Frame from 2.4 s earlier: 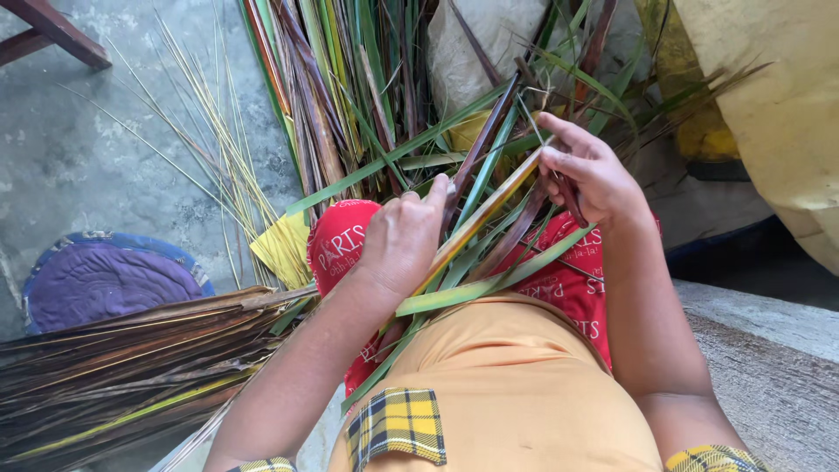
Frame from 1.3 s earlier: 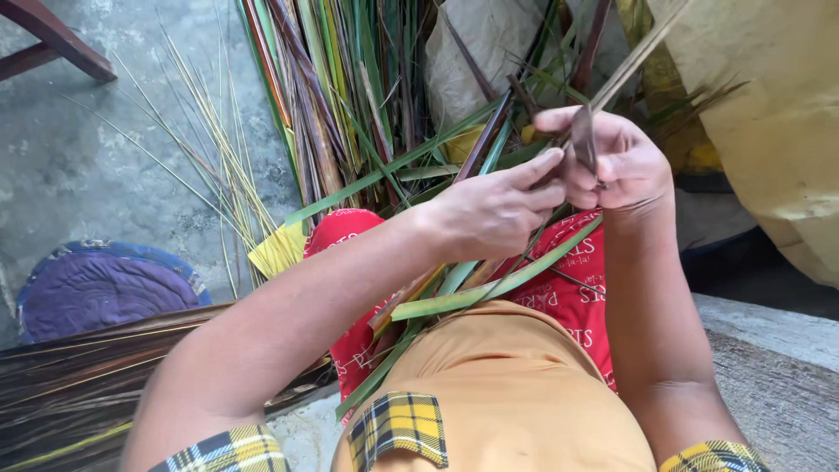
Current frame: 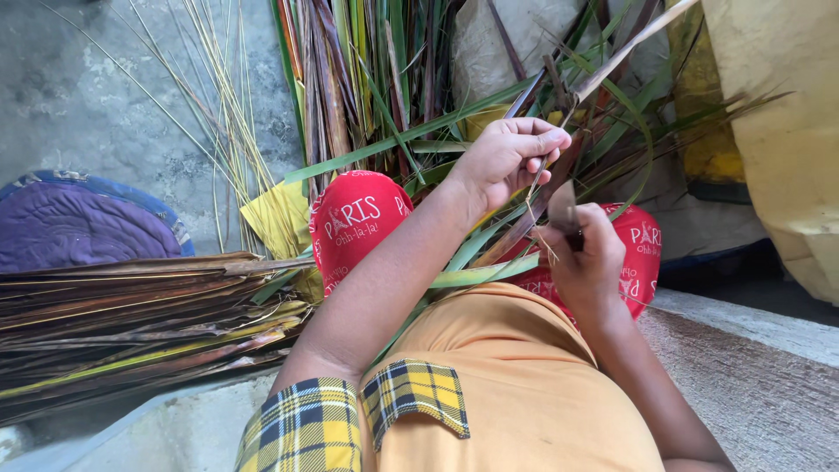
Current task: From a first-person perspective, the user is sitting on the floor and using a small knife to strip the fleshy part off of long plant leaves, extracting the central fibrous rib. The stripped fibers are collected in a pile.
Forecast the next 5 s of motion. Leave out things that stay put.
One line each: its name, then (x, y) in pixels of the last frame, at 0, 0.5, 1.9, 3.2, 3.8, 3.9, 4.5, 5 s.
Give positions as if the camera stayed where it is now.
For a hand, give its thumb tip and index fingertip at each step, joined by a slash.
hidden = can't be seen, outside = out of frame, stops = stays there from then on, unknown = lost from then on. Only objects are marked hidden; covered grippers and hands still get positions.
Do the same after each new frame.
small knife with dark red handle: (566, 220) (515, 232) (493, 176) (503, 129) (574, 114) (566, 114) (481, 170) (549, 144)
thin tan leaf rib: (608, 68) (622, 64) (592, 82) (527, 105) (510, 137) (501, 140) (489, 143) (515, 156)
left hand: (563, 131)/(566, 138) (560, 124)/(565, 122) (466, 190)/(482, 185) (348, 270)/(361, 265) (163, 361)/(192, 337) (157, 348)/(177, 340) (435, 207)/(429, 209) (353, 287)/(359, 288)
right hand: (545, 224)/(565, 221) (504, 232)/(507, 250) (491, 201)/(506, 158) (495, 146)/(499, 129) (566, 104)/(575, 86) (557, 106)/(565, 87) (475, 186)/(486, 149) (539, 147)/(549, 118)

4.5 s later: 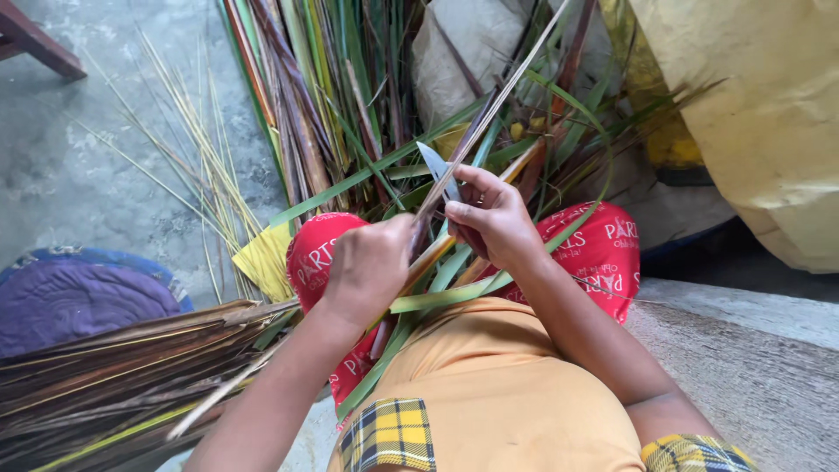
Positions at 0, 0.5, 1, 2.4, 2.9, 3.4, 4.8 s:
small knife with dark red handle: (450, 194) (511, 158) (545, 163) (611, 171) (698, 127) hidden (427, 239)
thin tan leaf rib: (452, 168) (479, 176) (474, 213) (644, 122) (542, 150) (490, 115) (433, 125)
long narrow brown leaf strip: hidden hidden hidden (490, 104) (505, 95) stops
left hand: (410, 236)/(405, 239) (341, 327)/(348, 326) (290, 354)/(306, 347) (555, 96)/(541, 66) (341, 260)/(352, 253) (329, 250)/(333, 235) (395, 255)/(400, 248)
right hand: (446, 210)/(451, 173) (502, 163)/(508, 133) (539, 151)/(536, 104) (613, 205)/(594, 163) (731, 88)/(716, 88) (640, 67)/(633, 40) (430, 255)/(415, 206)

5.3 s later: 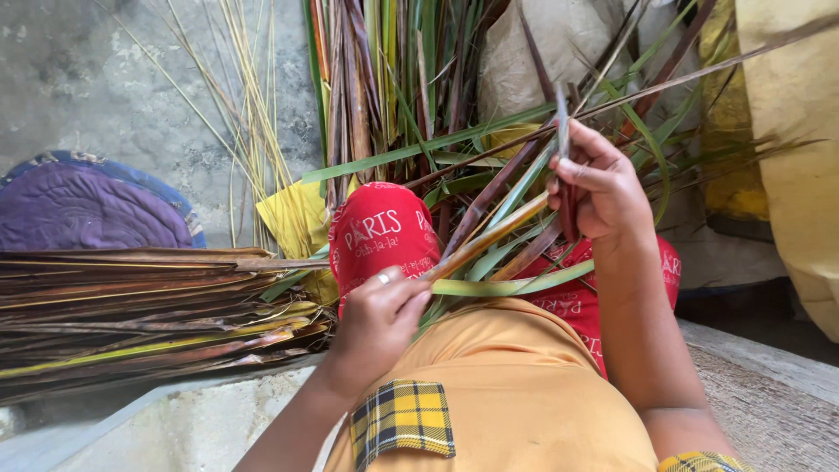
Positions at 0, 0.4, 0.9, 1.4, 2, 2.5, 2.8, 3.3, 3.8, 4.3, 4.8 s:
small knife with dark red handle: (565, 164) (524, 190) (540, 181) (495, 218) (578, 152) (466, 233) (519, 190) (574, 158) (593, 160) (647, 125) (520, 193)
thin tan leaf rib: (544, 155) (525, 120) (542, 134) (519, 154) (548, 156) (484, 152) (512, 156) (538, 163) (550, 177) (527, 191) (482, 196)
left hand: (425, 293)/(432, 289) (429, 250)/(431, 248) (419, 293)/(423, 290) (421, 265)/(426, 264) (366, 336)/(372, 328) (395, 306)/(398, 303) (390, 330)/(395, 324) (345, 351)/(350, 335) (358, 330)/(358, 328) (262, 374)/(267, 367) (361, 261)/(366, 258)
right hand: (557, 166)/(562, 122) (514, 201)/(518, 151) (532, 190)/(533, 135) (492, 225)/(481, 171) (571, 149)/(574, 99) (476, 255)/(459, 200) (522, 205)/(514, 149) (570, 168)/(578, 117) (590, 162)/(600, 113) (648, 121)/(678, 76) (516, 216)/(512, 166)

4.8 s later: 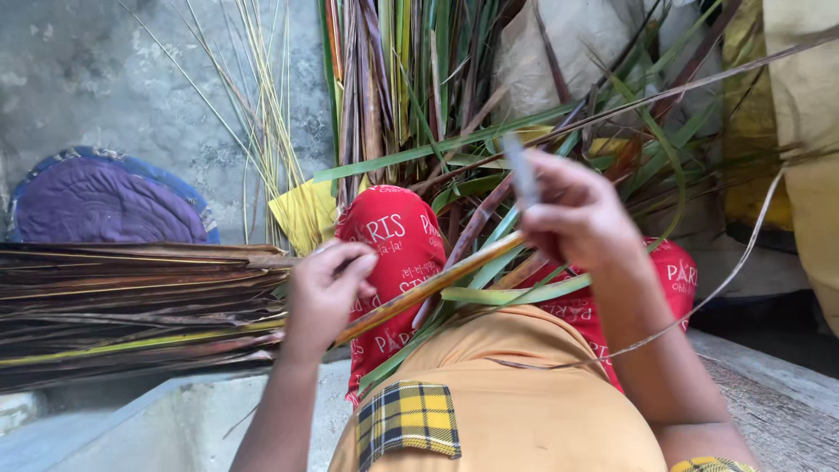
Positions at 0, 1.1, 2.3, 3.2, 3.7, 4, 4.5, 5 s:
small knife with dark red handle: (531, 197) (593, 166) (532, 196) (681, 210) (608, 221) (611, 222) (551, 140) (510, 190)
thin tan leaf rib: (492, 199) (565, 157) (548, 137) (236, 166) (252, 131) stops
long narrow brown leaf strip: (636, 104) (636, 104) (636, 104) (636, 104) (636, 104) (636, 104) (574, 112) (561, 171)
orange-yellow leaf strip: (459, 269) (459, 269) (459, 269) (459, 269) (459, 269) (459, 269) (480, 260) (511, 275)
curved light green leaf strip: (537, 294) (537, 294) (537, 294) (537, 294) (537, 294) (537, 294) (561, 262) (634, 236)
long flat green leaf strip: (439, 146) (439, 146) (439, 146) (439, 146) (439, 146) (439, 146) (470, 133) (415, 166)
left hand: (369, 261)/(373, 259) (392, 296)/(401, 291) (427, 255)/(434, 253) (215, 219)/(214, 200) (314, 179)/(311, 163) (445, 325)/(436, 269) (430, 170)/(403, 166) (422, 152)/(435, 148)
right hand: (526, 219)/(523, 169) (590, 175)/(594, 124) (524, 218)/(524, 161) (693, 177)/(706, 149) (601, 227)/(612, 188) (602, 228)/(616, 189) (552, 161)/(554, 123) (524, 202)/(515, 189)

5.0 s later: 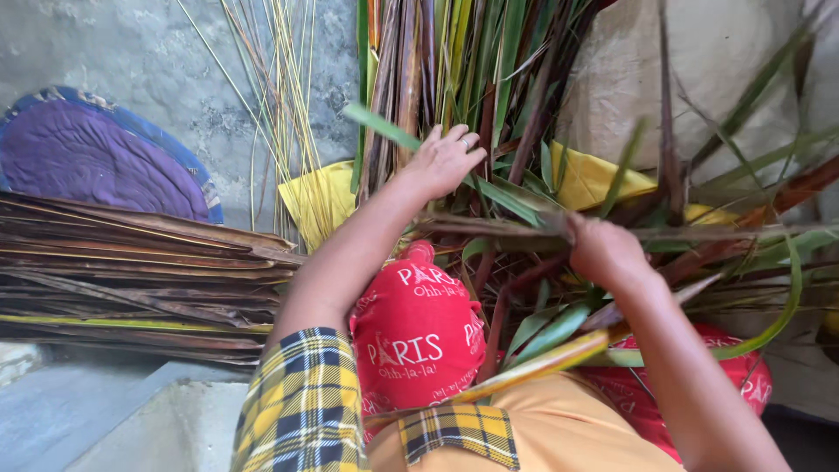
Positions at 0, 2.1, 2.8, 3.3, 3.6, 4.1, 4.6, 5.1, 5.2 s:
small knife with dark red handle: (561, 226) outside (546, 61) (565, 39) (580, 50) (612, 75) (611, 209) (656, 325) (641, 351)
long reddish-brown palm leaf: hidden hidden (575, 4) outside outside outside outside (623, 112) (617, 130)
orange-yellow leaf strip: (551, 361) (493, 318) stops
curved light green leaf strip: (714, 354) (542, 260) (542, 260) (542, 260) hidden hidden hidden hidden hidden
long flat green leaf strip: (452, 168) (442, 167) (383, 191) (372, 172) (373, 177) (347, 164) stops
left hand: (464, 160)/(480, 155) (379, 3)/(376, 34) (472, 214)/(470, 213) (463, 154)/(458, 125) (478, 224)/(479, 228) (466, 114)/(474, 103) (607, 97)/(612, 110) (834, 242)/(825, 276) (808, 247)/(811, 291)
right hand: (576, 246)/(566, 225) (468, 2)/outside (542, 86)/(559, 79) (548, 60)/(557, 62) (543, 50)/(550, 59) (591, 49)/(606, 35) (560, 199)/(583, 185) (643, 305)/(647, 288) (623, 326)/(623, 305)

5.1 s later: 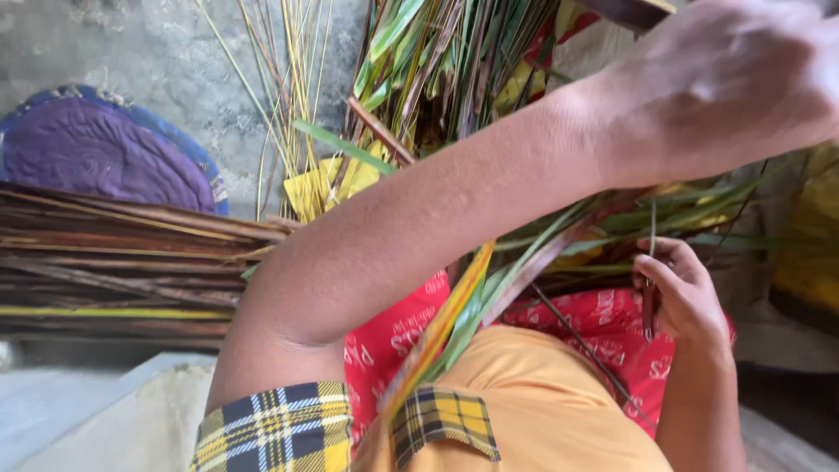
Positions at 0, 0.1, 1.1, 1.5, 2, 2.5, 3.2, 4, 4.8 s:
small knife with dark red handle: (650, 275) (640, 294) (511, 196) (581, 219) (531, 257) (548, 156) (578, 217) (560, 208) (592, 208)
long reddish-brown palm leaf: (636, 13) (631, 28) (618, 157) (366, 162) (332, 171) (351, 186) (371, 201) (353, 219) (327, 201)
left hand: (789, 89)/(785, 112) (772, 101)/(777, 127) (561, 175)/(561, 187) (505, 168)/(511, 171) (461, 142)/(512, 119) unknown
right hand: (639, 257)/(641, 244) (623, 272)/(621, 256) (494, 227)/(510, 182) (586, 243)/(577, 228) (552, 260)/(536, 247) (573, 168)/(564, 157) (574, 172)/(557, 148) (555, 186)/(559, 152) (588, 198)/(597, 166)

